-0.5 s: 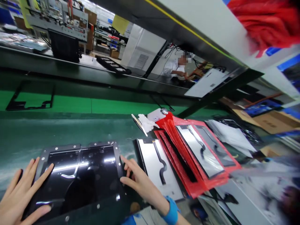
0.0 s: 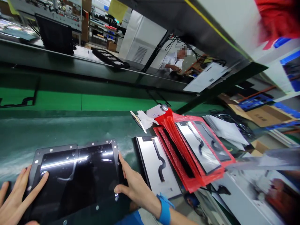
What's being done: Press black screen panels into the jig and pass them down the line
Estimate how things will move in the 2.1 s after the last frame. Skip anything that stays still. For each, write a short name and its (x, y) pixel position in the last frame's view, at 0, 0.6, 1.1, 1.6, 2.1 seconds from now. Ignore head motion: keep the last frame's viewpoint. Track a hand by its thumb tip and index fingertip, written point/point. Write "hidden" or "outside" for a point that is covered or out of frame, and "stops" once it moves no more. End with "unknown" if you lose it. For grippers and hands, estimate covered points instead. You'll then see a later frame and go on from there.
black screen panel: (75, 181) (70, 187) (79, 183) (78, 186) (70, 189)
right hand: (115, 189)/(120, 153) (106, 157)/(97, 149) (93, 151)/(81, 142) (86, 151)/(87, 150) (80, 149)/(84, 147)

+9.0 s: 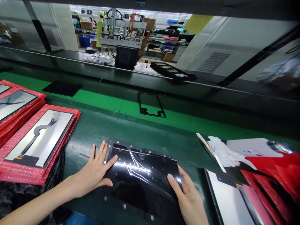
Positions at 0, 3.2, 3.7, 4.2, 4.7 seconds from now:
black screen panel: (144, 181) (134, 179) (138, 181) (143, 180) (143, 183)
right hand: (170, 172)/(176, 163) (177, 184)/(175, 165) (151, 160)/(140, 146) (155, 153)/(146, 143) (165, 161)/(159, 160)

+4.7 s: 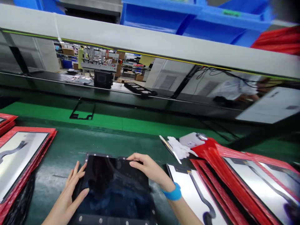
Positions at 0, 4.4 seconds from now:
black screen panel: (116, 186) (76, 111)
left hand: (85, 186)/(86, 171) (85, 178)/(89, 160)
right hand: (130, 161)/(128, 162) (139, 171)/(144, 158)

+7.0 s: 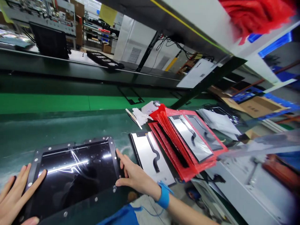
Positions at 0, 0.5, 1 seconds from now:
right hand: (117, 183)/(118, 148) (114, 175)/(111, 154) (113, 160)/(108, 150)

